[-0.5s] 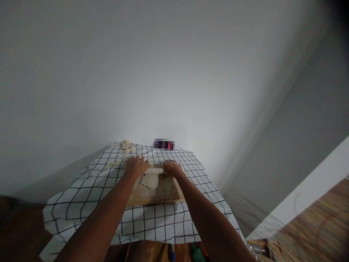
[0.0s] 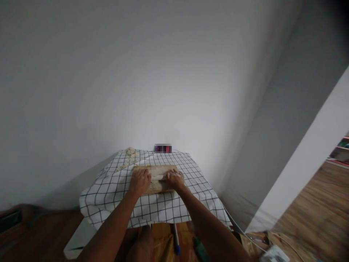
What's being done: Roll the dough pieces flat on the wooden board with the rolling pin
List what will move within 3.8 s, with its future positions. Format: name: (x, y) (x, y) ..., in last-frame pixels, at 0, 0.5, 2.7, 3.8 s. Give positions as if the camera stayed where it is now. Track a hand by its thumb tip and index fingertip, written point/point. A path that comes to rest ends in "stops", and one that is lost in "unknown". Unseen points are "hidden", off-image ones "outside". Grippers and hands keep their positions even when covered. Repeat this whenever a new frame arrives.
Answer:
left hand: (149, 175)/(150, 172) (152, 173)/(151, 172) (148, 182)/(150, 179) (150, 173)/(151, 171)
right hand: (167, 177)/(166, 176) (167, 175)/(166, 174) (167, 181)/(164, 179) (165, 169)/(164, 171)

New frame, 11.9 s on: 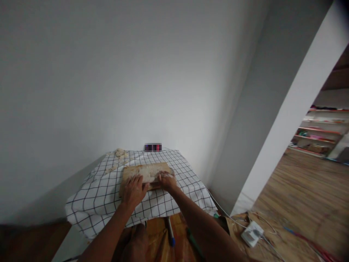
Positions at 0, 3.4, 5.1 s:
pale wooden rolling pin: (152, 185) (146, 174) (146, 174)
left hand: (146, 183)/(145, 178) (140, 167)/(139, 164) (138, 171)/(140, 175)

